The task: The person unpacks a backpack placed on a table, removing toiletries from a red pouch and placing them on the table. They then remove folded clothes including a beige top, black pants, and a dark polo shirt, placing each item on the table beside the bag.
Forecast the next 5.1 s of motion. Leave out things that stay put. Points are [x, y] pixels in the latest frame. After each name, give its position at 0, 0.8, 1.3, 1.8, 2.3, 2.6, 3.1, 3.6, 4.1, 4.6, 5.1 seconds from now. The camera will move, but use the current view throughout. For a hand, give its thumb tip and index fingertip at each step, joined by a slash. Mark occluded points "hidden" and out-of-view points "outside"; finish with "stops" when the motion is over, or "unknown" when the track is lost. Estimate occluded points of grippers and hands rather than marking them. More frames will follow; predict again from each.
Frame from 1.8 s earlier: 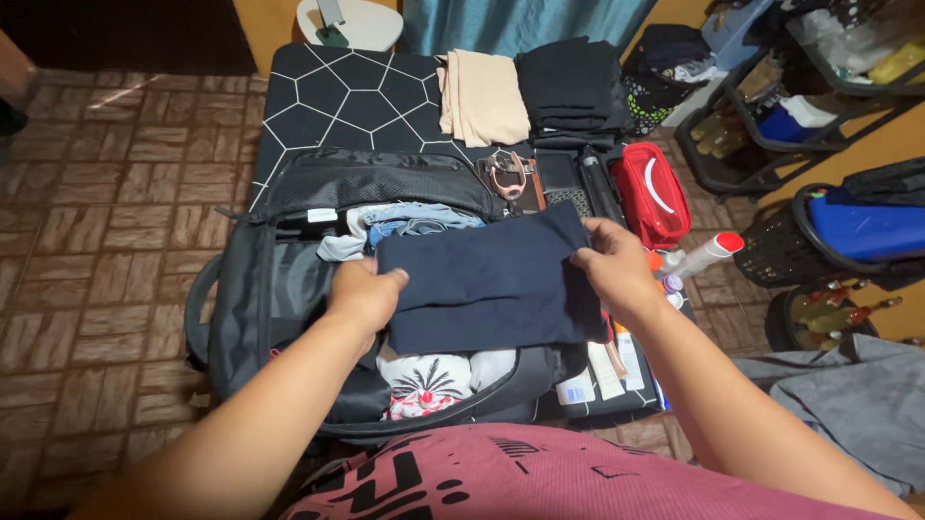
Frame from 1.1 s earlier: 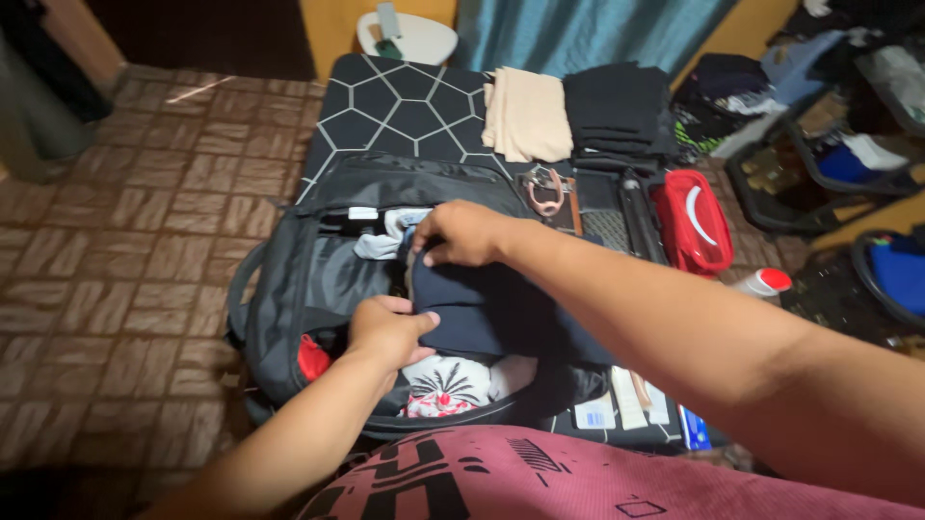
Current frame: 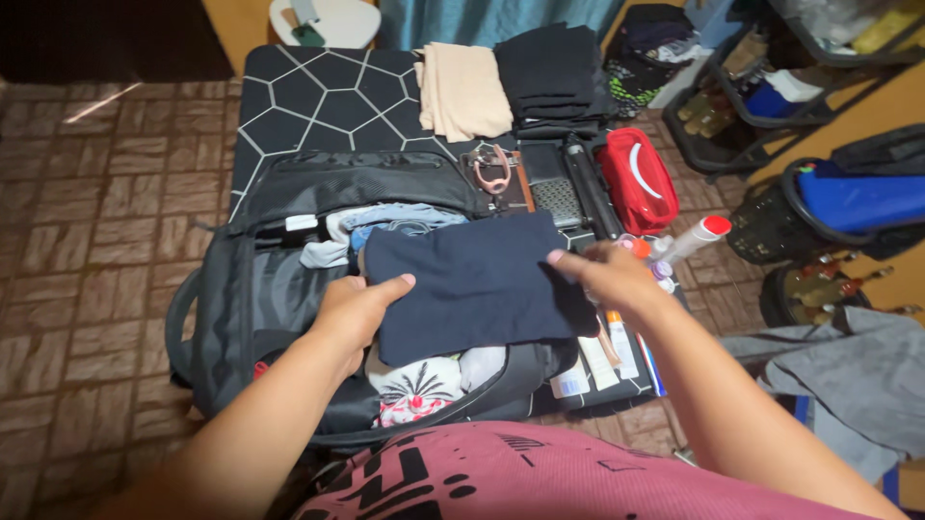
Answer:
navy polo shirt with red trim: [474, 286] [468, 284] [469, 279] [472, 274] [467, 278] [507, 234] [564, 259] [489, 309] [458, 316] [467, 308] [463, 291]
left hand: [409, 280]/[407, 285] [396, 294]/[345, 259] [432, 315]/[397, 253] [422, 352]/[439, 261] [400, 275]/[394, 281] [492, 191]/[498, 162] [650, 431]/[662, 391] [384, 261]/[390, 248] [404, 303]/[383, 283] [380, 219]/[366, 208] [386, 215]/[372, 181]
right hand: [552, 255]/[576, 261] [542, 281]/[547, 289] [530, 287]/[542, 289] [542, 269]/[561, 272] [578, 283]/[595, 269] [585, 259]/[578, 260] [599, 210]/[529, 216] [502, 239]/[459, 250] [518, 252]/[519, 265] [437, 220]/[438, 210] [457, 192]/[434, 166]

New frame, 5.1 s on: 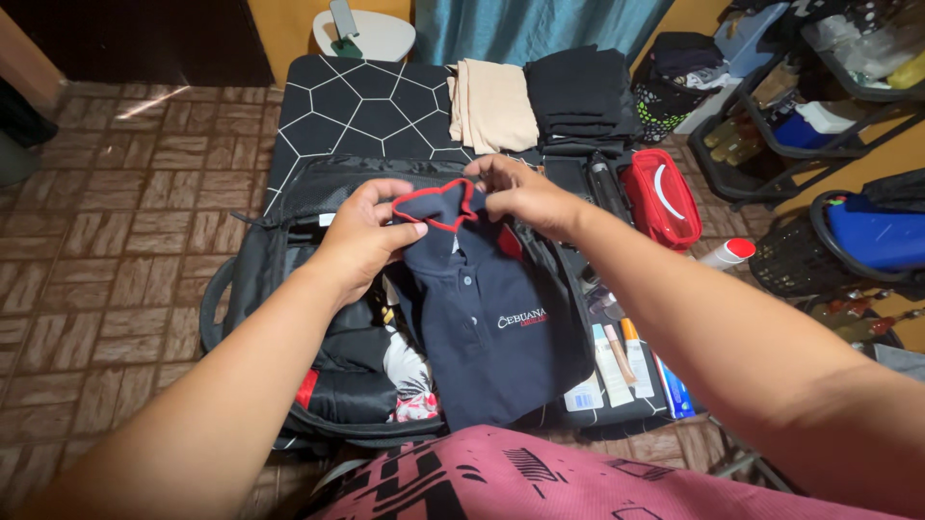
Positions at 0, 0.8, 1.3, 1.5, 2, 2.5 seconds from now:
navy polo shirt with red trim: [488, 311] [496, 333] [496, 333] [483, 331] [492, 329] [514, 274]
left hand: [419, 231]/[408, 197] [443, 285]/[426, 243] [469, 298]/[431, 234] [467, 264]/[442, 264] [461, 302]/[479, 260] [481, 226]/[490, 212]
right hand: [488, 213]/[468, 186] [490, 253]/[500, 238] [566, 294]/[584, 293] [556, 370]/[590, 358] [500, 273]/[524, 240] [531, 243]/[516, 222]

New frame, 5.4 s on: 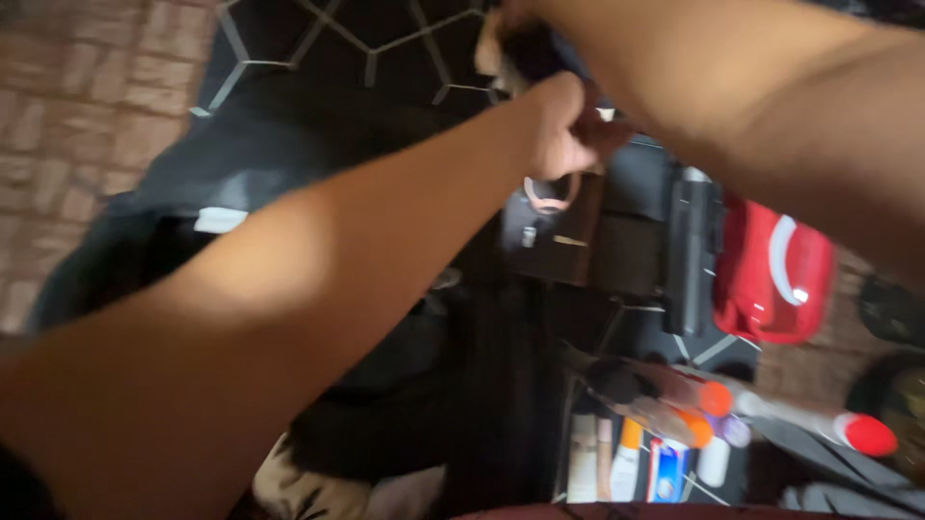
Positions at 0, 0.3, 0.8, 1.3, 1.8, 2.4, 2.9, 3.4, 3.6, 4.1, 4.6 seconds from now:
navy polo shirt with red trim: [541, 55] [552, 43] [570, 9] stops
black folded pants: hidden hidden hidden [130, 487] outside outside outside hidden hidden outside outside
left hand: [597, 87]/[607, 102] [468, 105]/[479, 118] [212, 273]/[222, 252] [237, 385]/[244, 354] [226, 427]/[258, 349] [198, 374]/[206, 320] [119, 343]/[214, 344] [225, 353]/[355, 350] [295, 317]/[359, 339] [293, 445]/[334, 420] [326, 418]/[227, 345]
right hand: [493, 31]/[520, 0] [510, 9]/outside [417, 276]/[407, 268] [334, 421]/[322, 362] [347, 415]/[337, 357] [357, 423]/[350, 358] [229, 488]/[273, 424] outside/[320, 519] outside [396, 483]/[418, 446] [398, 462]/[437, 423]

